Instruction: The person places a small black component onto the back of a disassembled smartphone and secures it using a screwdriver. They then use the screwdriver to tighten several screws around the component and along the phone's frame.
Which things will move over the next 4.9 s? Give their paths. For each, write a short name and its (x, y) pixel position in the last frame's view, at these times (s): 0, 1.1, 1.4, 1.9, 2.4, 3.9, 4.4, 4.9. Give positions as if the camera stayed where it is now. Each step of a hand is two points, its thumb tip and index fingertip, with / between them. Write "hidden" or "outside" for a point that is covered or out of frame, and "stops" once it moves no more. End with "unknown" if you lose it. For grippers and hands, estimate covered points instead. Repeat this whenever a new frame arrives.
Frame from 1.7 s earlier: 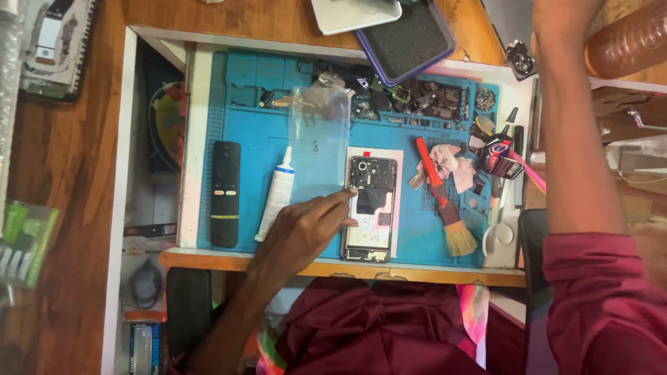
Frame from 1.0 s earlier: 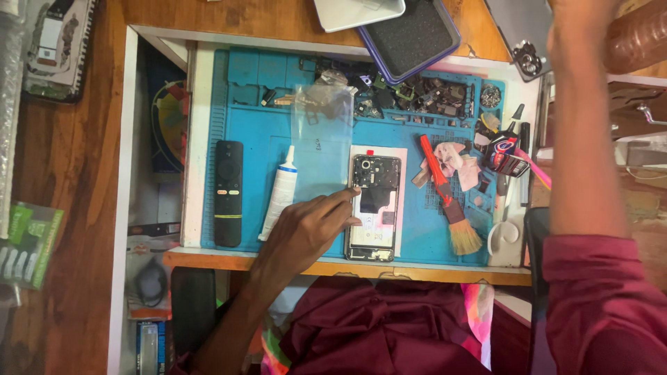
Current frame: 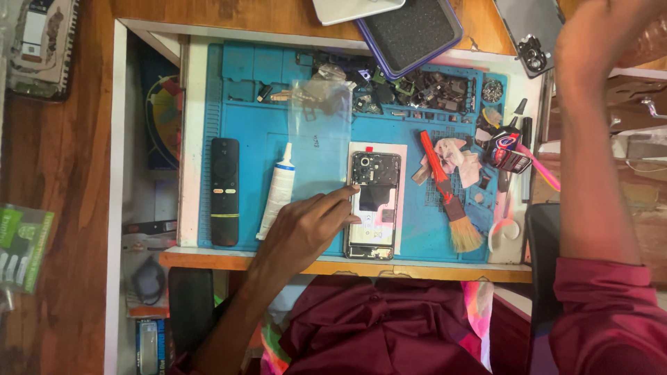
left hand: (358, 223)/(343, 211) (357, 222)/(346, 210) (358, 223)/(345, 211) (357, 222)/(346, 211) (349, 217)/(351, 210) (341, 196)/(332, 183) (338, 200)/(338, 186) (339, 202)/(338, 188)
right hand: outside (595, 7)/outside (589, 8)/outside (590, 0)/outside outside (384, 182)/(395, 163) (394, 186)/(404, 164) (384, 192)/(397, 174)

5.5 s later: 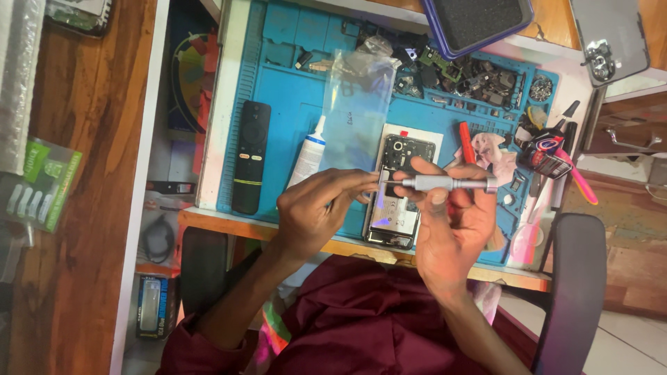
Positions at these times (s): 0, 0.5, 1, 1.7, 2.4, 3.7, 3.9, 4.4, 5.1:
silver precision screwdriver: (440, 183) (438, 184) (437, 184) (435, 195) (446, 195) (467, 181) (465, 204) (455, 216) (438, 207)
disassembled smartphone: (400, 192) (400, 192) (400, 192) (400, 192) (400, 192) (398, 166) stops
small black phone component: (391, 239) (391, 239) (391, 239) (391, 239) (391, 239) (391, 239) (391, 239) (412, 216) (405, 216)
left hand: (361, 183)/(371, 171) (361, 182)/(372, 171) (362, 183)/(373, 176) (363, 183)/(373, 175) (356, 181)/(364, 167) (364, 181)/(362, 182) (358, 190)/(369, 181) (368, 233)/(379, 227) (373, 243)/(376, 237)
right hand: (436, 192)/(452, 171) (433, 193)/(449, 172) (431, 190)/(463, 160) (425, 199)/(472, 177) (436, 196)/(489, 173) (465, 189)/(493, 158) (463, 208)/(505, 176) (451, 221)/(495, 192) (406, 219)/(441, 174)

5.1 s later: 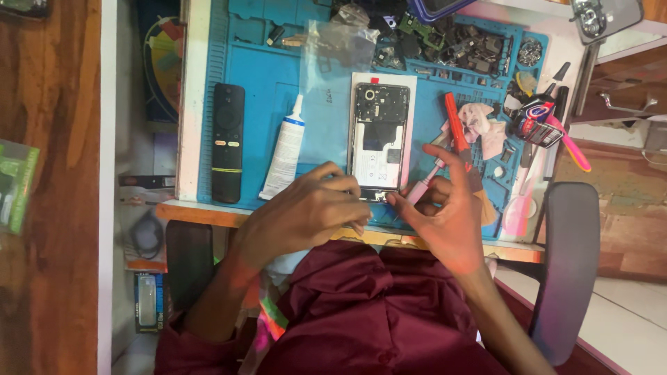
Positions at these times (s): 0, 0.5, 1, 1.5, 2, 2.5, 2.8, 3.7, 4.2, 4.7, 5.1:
silver precision screwdriver: (423, 184) (419, 183) (419, 184) (439, 168) (445, 174) (443, 181) (449, 179) (445, 175) (443, 176) (421, 192) (416, 197)
left hand: (357, 227)/(360, 220) (338, 206)/(353, 203) (346, 208)/(369, 199) (350, 211)/(362, 199) (369, 219)/(373, 211) (369, 219)/(378, 212) (370, 224)/(377, 214) (371, 221)/(386, 204) stops
right hand: (390, 200)/(424, 149) (386, 199)/(419, 148) (386, 200)/(417, 150) (431, 173)/(454, 131) (430, 178)/(473, 141) (426, 180)/(468, 154) (434, 178)/(487, 150) (424, 168)/(471, 140) (424, 167)/(474, 140) (417, 191)/(437, 173) (427, 198)/(429, 180)

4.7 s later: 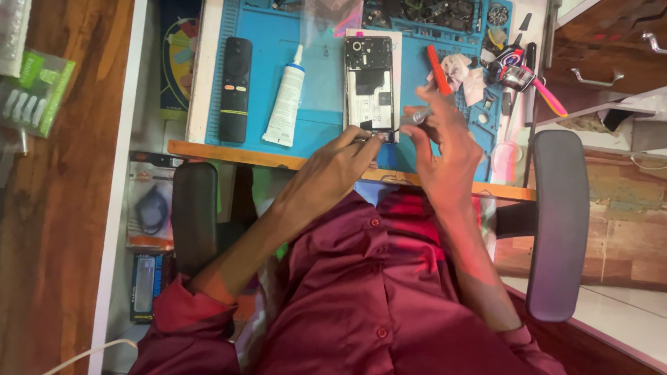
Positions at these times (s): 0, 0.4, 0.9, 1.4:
left hand: (365, 163)/(382, 137) (365, 160)/(379, 140) (352, 161)/(373, 146) (366, 143)/(360, 141)
right hand: (410, 124)/(424, 92) (420, 131)/(417, 96) stops

